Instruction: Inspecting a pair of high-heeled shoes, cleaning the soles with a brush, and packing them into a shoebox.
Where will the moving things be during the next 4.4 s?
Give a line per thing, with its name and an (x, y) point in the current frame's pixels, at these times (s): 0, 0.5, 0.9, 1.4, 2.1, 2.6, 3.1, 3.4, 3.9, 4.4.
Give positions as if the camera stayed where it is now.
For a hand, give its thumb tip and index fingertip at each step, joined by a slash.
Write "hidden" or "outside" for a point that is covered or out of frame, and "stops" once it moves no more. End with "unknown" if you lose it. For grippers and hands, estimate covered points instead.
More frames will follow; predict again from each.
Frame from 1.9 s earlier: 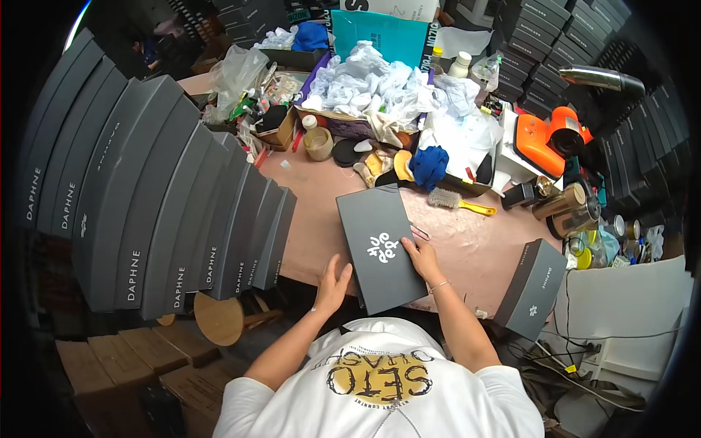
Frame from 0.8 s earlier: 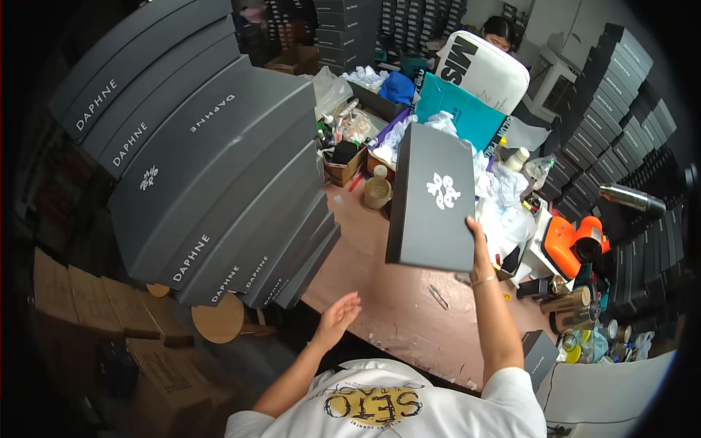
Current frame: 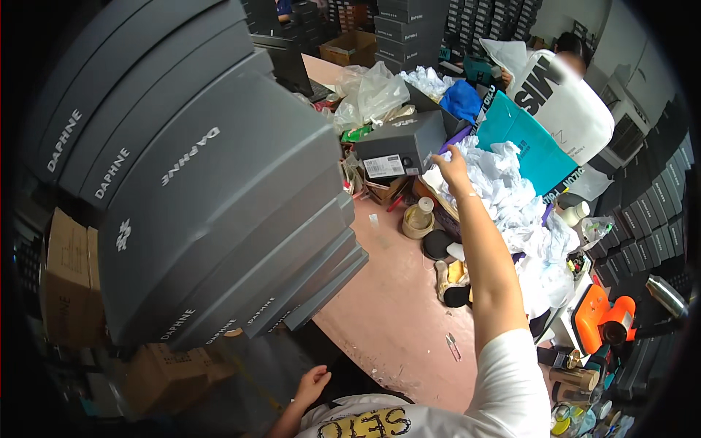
gray DAPHNE shoebox lid: (208, 203) (186, 211) (242, 325) (406, 358) (358, 353) stops
gray shoebox base with white interior: hidden (224, 299) outside (389, 395) (422, 364) stops
beige pointed high-heeled shoe: hidden hidden hidden hidden hidden (447, 330) (405, 297) (429, 376) (456, 371) (393, 360)
thin white shoe wrapper: hidden hidden hidden hidden (428, 340) (445, 335) (396, 345) (389, 369) (381, 315) (371, 315)
crumpled paper stuffing wad: hidden hidden hidden hidden hidden hidden hidden hidden (456, 354) (404, 338)
left hand: (329, 374)/(326, 368) (110, 244)/(124, 219) (193, 373)/(185, 286) (387, 351)/(386, 348) (401, 378)/(414, 362) (417, 358)/(428, 358) (385, 337)/(396, 328) (387, 346)/(391, 341) (353, 311)/(354, 298) (383, 321)/(412, 342)
right hand: (433, 155)/(449, 145) (320, 240)/(341, 163) (354, 321)/(359, 218) (423, 362)/(427, 358) (434, 365)/(444, 353) (439, 363)/(452, 348) (382, 387)/(384, 385) (433, 390)/(456, 360) (442, 398)/(462, 391) (398, 386)/(409, 370)

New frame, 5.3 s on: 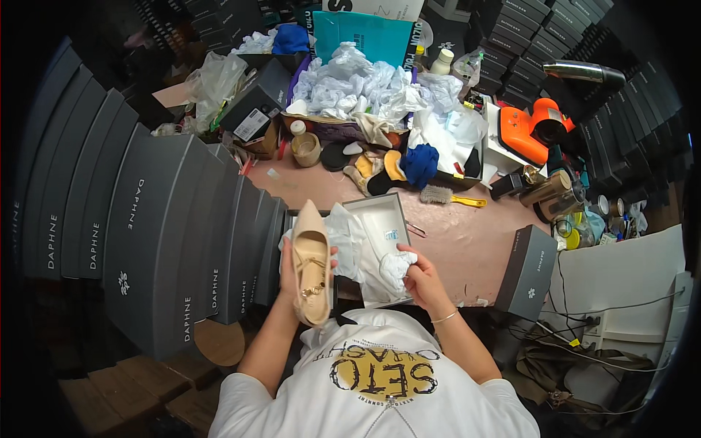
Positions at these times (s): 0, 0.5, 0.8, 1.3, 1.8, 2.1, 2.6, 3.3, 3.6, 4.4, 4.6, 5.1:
beige pointed high-heeled shoe: (311, 265) (360, 282) (363, 284) (292, 262) (356, 279) (356, 278) (366, 282) (340, 252) (338, 249) (343, 254) (351, 256) (358, 258)
crumpled paper stuffing wad: (399, 266) (364, 279) (371, 280) (418, 250) (357, 264) (350, 261) (369, 257) (338, 229) (330, 228) (335, 232) (343, 233) (350, 232)
left hand: (283, 238)/(326, 241) (344, 249)/(371, 250) (352, 249)/(378, 254) (278, 249)/(319, 237) (340, 257)/(360, 254) (352, 268)/(356, 258) (357, 274)/(381, 269) (333, 254)/(349, 250) (333, 250)/(347, 245) (335, 253)/(360, 254) (340, 254)/(365, 255) (349, 258)/(373, 266)
right hand: (404, 268)/(399, 245) (384, 282)/(363, 267) (382, 292)/(365, 272) (414, 262)/(417, 247) (368, 270)/(367, 260) (360, 269)/(361, 263) (367, 260)/(371, 228) (362, 295)/(358, 275) (355, 316)/(357, 277) (359, 317)/(367, 305) (369, 325)/(371, 300) (374, 325)/(376, 301)

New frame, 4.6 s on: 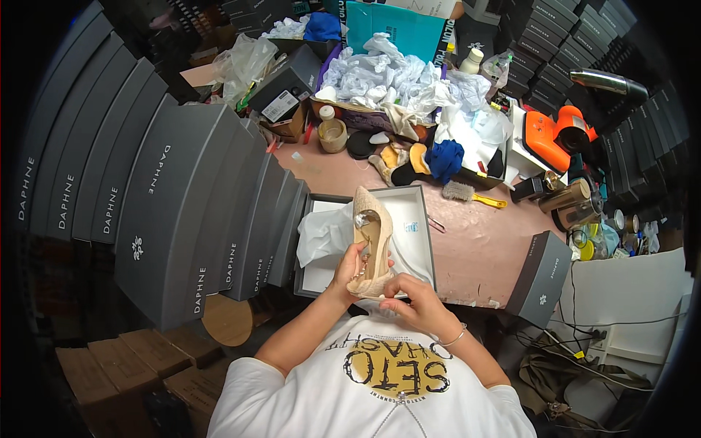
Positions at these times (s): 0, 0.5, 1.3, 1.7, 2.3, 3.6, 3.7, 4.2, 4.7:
beige pointed high-heeled shoe: (371, 242) (379, 244) (400, 268) (398, 267) (397, 266) (390, 264) (391, 264) (377, 261) (360, 258)
left hand: (359, 240)/(385, 244) (369, 243)/(392, 254) (395, 272)/(404, 278) (398, 292)/(400, 284) (402, 285)/(405, 289) (392, 286)/(399, 286) (392, 287)/(399, 287) (379, 277)/(388, 279) (362, 278)/(371, 276)
right hand: (384, 313)/(388, 287) (389, 312)/(394, 288) (417, 247)/(410, 229) (407, 247)/(405, 228) (404, 247)/(404, 229) (395, 246)/(395, 226) (396, 246)/(395, 227) (408, 231)/(403, 225) (412, 120)/(414, 119)

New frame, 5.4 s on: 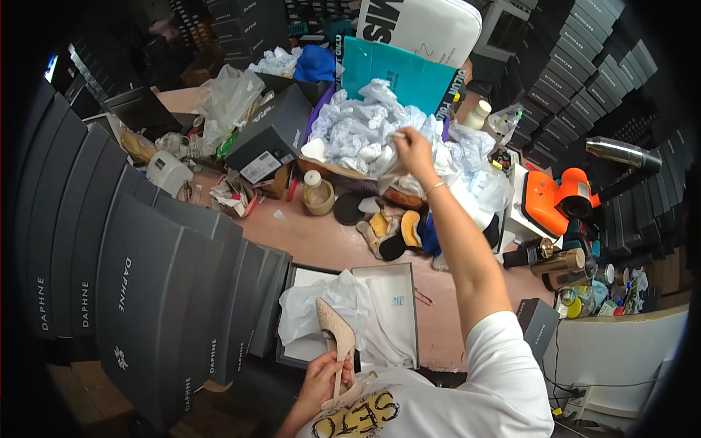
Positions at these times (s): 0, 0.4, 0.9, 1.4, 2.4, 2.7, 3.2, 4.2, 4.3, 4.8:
beige pointed high-heeled shoe: (338, 347) (342, 348) (345, 348) (352, 347) (345, 361) (337, 359) (329, 348) (331, 341) (330, 342) (313, 354)
small off-white cleaning cloth: hidden (394, 216) (392, 221) (400, 215) (355, 377) (351, 372) (337, 211) (392, 181) (351, 165) (342, 239)
small clear bottle with white cap: (314, 186) (314, 186) (314, 186) (314, 186) (314, 186) (314, 186) (314, 186) (345, 178) (322, 185) (312, 189)
left hand: (340, 362)/(349, 360) (344, 363)/(353, 359) (346, 366)/(355, 362) (352, 365)/(360, 362) (352, 376)/(361, 370) (338, 369)/(352, 371) (336, 360)/(346, 361) (337, 355)/(348, 358) (337, 356)/(349, 360) (319, 365)/(341, 364)
right hand: (395, 139)/(394, 137) (410, 213)/(407, 210) (381, 242)/(383, 241) (411, 212)/(412, 215) (365, 380)/(359, 371) (353, 372)/(345, 366) (333, 188)/(333, 186) (384, 169)/(393, 166) (347, 174)/(357, 163) (335, 239)/(335, 238)

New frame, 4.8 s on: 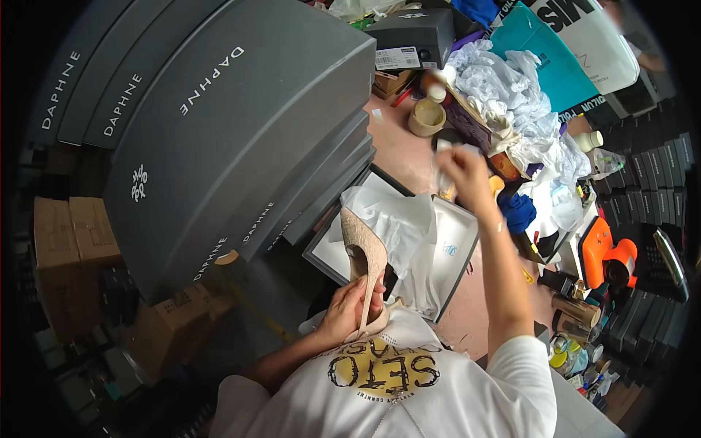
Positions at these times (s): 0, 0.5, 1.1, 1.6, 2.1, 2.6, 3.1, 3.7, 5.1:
beige pointed high-heeled shoe: (365, 265) (394, 267) (390, 263) (391, 267) (383, 258) (368, 202) stops
beige pointed high-heeled shoe: hidden hidden hidden hidden hidden (420, 254) (436, 269) (451, 342) (445, 288)
thin white shoe wrapper: (418, 276) (418, 276) (418, 276) (418, 276) (418, 276) (421, 254) (434, 266) (454, 324) (483, 275)
small off-white cleaning cloth: (445, 166) (405, 291) (395, 299) (389, 302) (465, 273) (478, 276) stops
left hand: (362, 279)/(383, 288) (390, 287)/(411, 294) (381, 282)/(408, 283) (380, 278)/(411, 283) (385, 254)/(402, 254) (402, 263)/(402, 233) (421, 227)/(430, 219) (420, 285)/(447, 268) (423, 259)/(448, 272)
right hand: (442, 162)/(440, 161) (414, 303)/(420, 293) (402, 308)/(404, 303) (404, 311)/(404, 306) (469, 290)/(472, 285) (417, 277)/(422, 269) (456, 291)/(457, 276) (481, 376)/(492, 353) (451, 352)/(463, 327)

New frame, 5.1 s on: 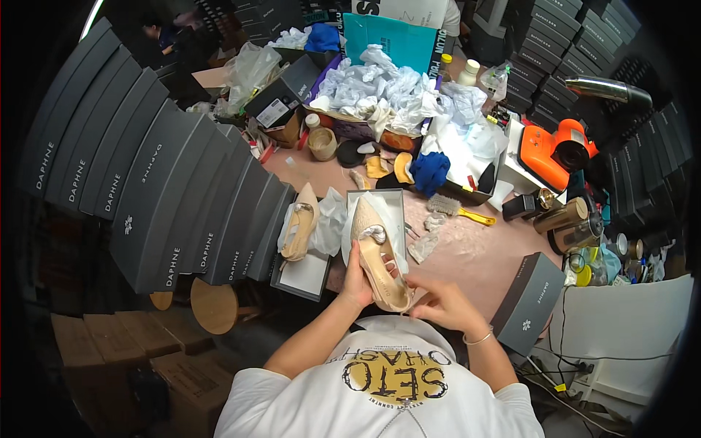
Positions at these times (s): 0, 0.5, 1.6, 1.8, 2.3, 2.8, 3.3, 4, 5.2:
beige pointed high-heeled shoe: (378, 254) (355, 265) (347, 265) (353, 262) (358, 261) (365, 264) (368, 248) (379, 255) (371, 253)
crumpled paper stuffing wad: (372, 234) (364, 247) (371, 214) (375, 215) (350, 239) (362, 236) (376, 231) (382, 240) (382, 240)
left hand: (352, 242)/(386, 246) (331, 248)/(355, 256) (317, 252)/(353, 266) (318, 249)/(359, 264) (326, 243)/(364, 248) (336, 244)/(370, 255) (355, 233)/(385, 242) (364, 286)/(368, 288) (333, 278)/(337, 280)
right hand: (407, 305)/(410, 279) (378, 257)/(381, 255) (364, 239)/(363, 247) (377, 228)/(379, 215) (359, 248)/(358, 240) (356, 242)/(361, 214) (370, 292)/(374, 282) (384, 285)/(390, 287) (439, 284)/(432, 277)

